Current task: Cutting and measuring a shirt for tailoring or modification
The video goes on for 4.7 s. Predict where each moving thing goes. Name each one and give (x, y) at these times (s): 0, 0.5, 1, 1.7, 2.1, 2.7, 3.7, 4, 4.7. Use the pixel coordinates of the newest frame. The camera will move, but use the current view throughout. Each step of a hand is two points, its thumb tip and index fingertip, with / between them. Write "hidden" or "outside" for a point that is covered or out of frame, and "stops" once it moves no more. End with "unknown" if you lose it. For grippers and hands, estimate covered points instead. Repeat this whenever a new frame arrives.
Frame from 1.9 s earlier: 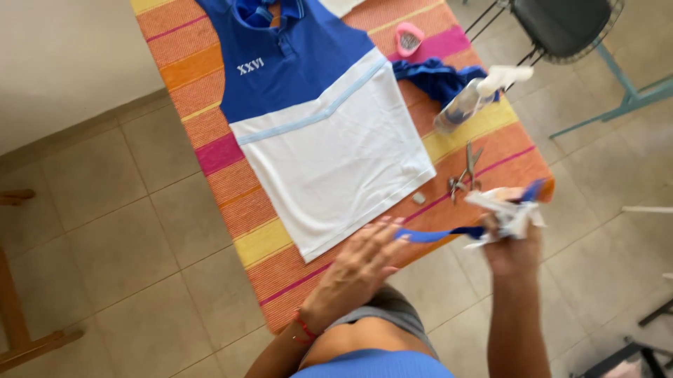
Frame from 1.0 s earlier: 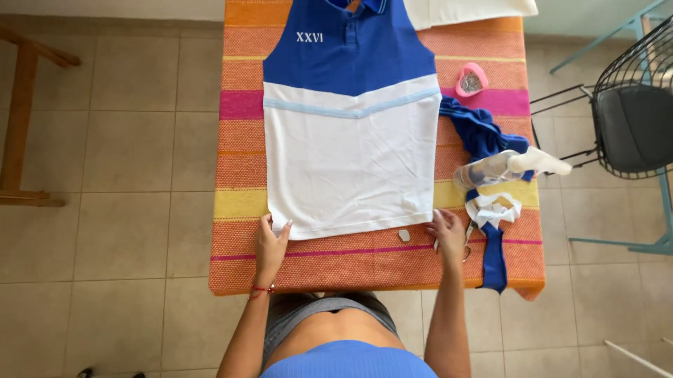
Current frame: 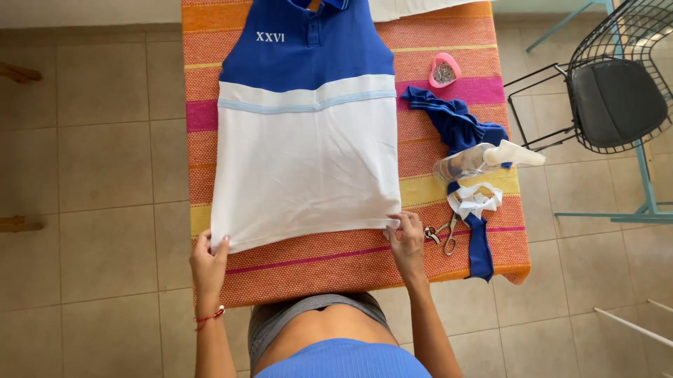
blue and white sleeveless polo shirt: (307, 118) (309, 118) (314, 119) (318, 121) (319, 121) (312, 116) (196, 326) (225, 300) (250, 5)
left hand: (228, 238)/(220, 231) (234, 232)/(222, 229) (233, 233)/(222, 231) (239, 238)/(232, 232) (241, 240)/(236, 236) (239, 217)/(242, 222) outside outside (207, 88)/(185, 64)
right hand: (389, 225)/(389, 216) (376, 182)/(389, 168) (409, 203)/(416, 193) (420, 210)/(428, 209) (418, 213)/(427, 211) (418, 199)/(424, 197) unknown

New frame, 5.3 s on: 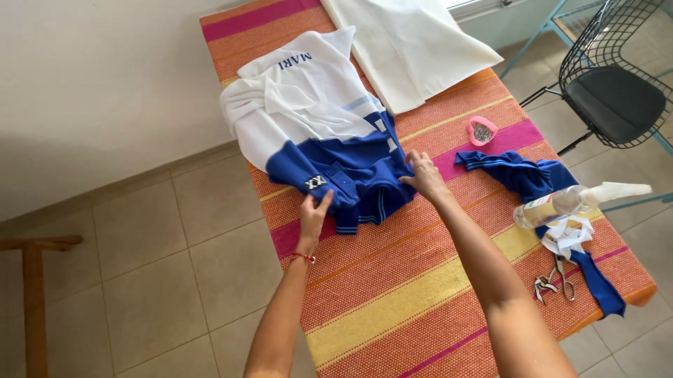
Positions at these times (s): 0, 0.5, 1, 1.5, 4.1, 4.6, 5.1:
blue and white sleeveless polo shirt: (321, 131) (303, 98) outside outside (194, 257) outside outside
left hand: (330, 191)/(326, 192) (135, 38)/(129, 31) unknown
right hand: (402, 182)/(406, 162) (455, 52)/(453, 48) unknown

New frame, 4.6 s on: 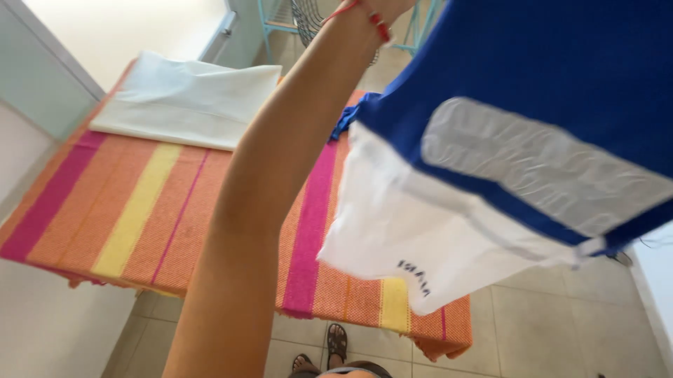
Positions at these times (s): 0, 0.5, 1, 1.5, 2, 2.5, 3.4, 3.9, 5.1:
blue and white sleeveless polo shirt: (505, 163) (479, 143) (301, 216) (306, 233) (295, 235) (306, 244) (302, 218) stops
left hand: outside outside/(367, 0) (216, 127)/(222, 125) (185, 162)/(193, 162) (146, 237)/(154, 238) (241, 290)/(240, 297) (194, 168)/(190, 166) (193, 161)/(192, 166) (287, 166)/(281, 150)

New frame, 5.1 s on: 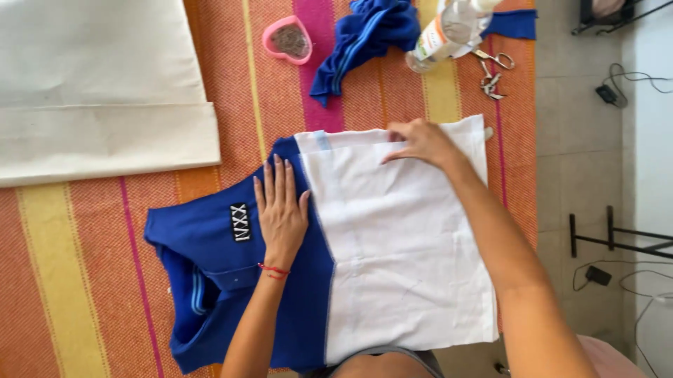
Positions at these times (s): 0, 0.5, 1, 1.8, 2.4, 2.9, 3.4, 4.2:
blue and white sleeveless polo shirt: (336, 247) (337, 249) (336, 244) (334, 247) (344, 246) (344, 246) (344, 246) (374, 266)
left hand: (309, 190)/(288, 163) (310, 190)/(291, 164) (293, 152)/(276, 142) (294, 139)/(285, 140) (358, 195)/(357, 164) (342, 189)/(332, 156) (441, 223)/(449, 195) (526, 274)/(520, 238)
right hand: (384, 160)/(392, 141) (479, 132)/(486, 126) (488, 119)/(496, 117) (473, 123)/(485, 116) (432, 163)/(439, 134) (440, 172)/(448, 145) (518, 272)/(535, 259) (508, 344)/(513, 344)

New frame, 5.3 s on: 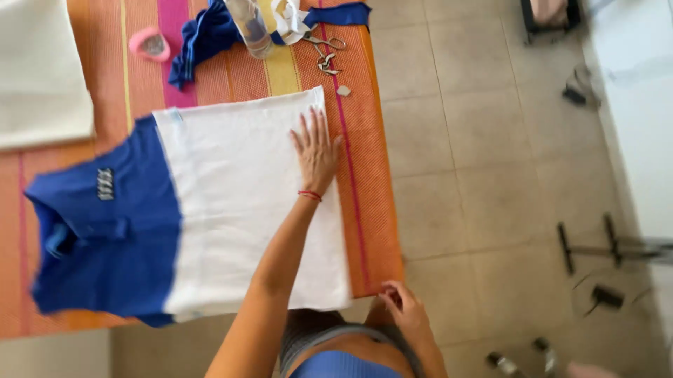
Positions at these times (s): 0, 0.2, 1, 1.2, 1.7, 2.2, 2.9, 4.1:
metal scissors: (325, 50) (325, 50) (325, 50) (325, 50) (326, 55) (345, 69) (348, 87) (350, 90)
left hand: (341, 136)/(319, 111) (345, 130)/(326, 108) (236, 96)/(206, 101) (271, 85)/(239, 77) (323, 118)/(295, 122) (324, 107)/(315, 97) (318, 97)/(318, 98) (318, 96)/(317, 95)
right hand: (382, 297)/(383, 286) (464, 277)/(460, 269) (450, 74)/(445, 76) (375, 35)/(375, 34) (318, 56)/(308, 43) (362, 56)/(343, 75) (354, 100)/(353, 98) (353, 103)/(358, 98)

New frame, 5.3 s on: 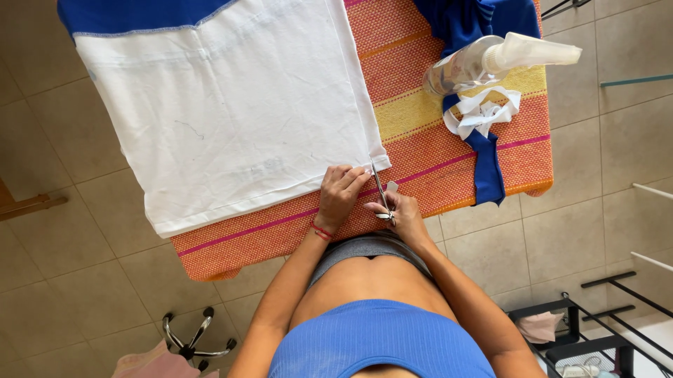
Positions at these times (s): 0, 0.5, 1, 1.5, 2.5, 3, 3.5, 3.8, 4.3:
metal scissors: (384, 200) (382, 190) (379, 188) (377, 182) (373, 162) (369, 152) (366, 143) (363, 136) (361, 129)
left hand: (365, 177)/(370, 176) (369, 181)/(371, 175) (381, 200)/(391, 176) (385, 207)/(384, 176) (385, 206)/(381, 181) (385, 207)/(382, 180) stops
right hand: (367, 205)/(378, 210) (367, 198)/(377, 204) (366, 198)/(376, 203) (364, 193)/(374, 199) (359, 172)/(368, 179) (355, 160)/(364, 168) (353, 152)/(363, 162) (348, 147)/(358, 156) (343, 143)/(354, 151)

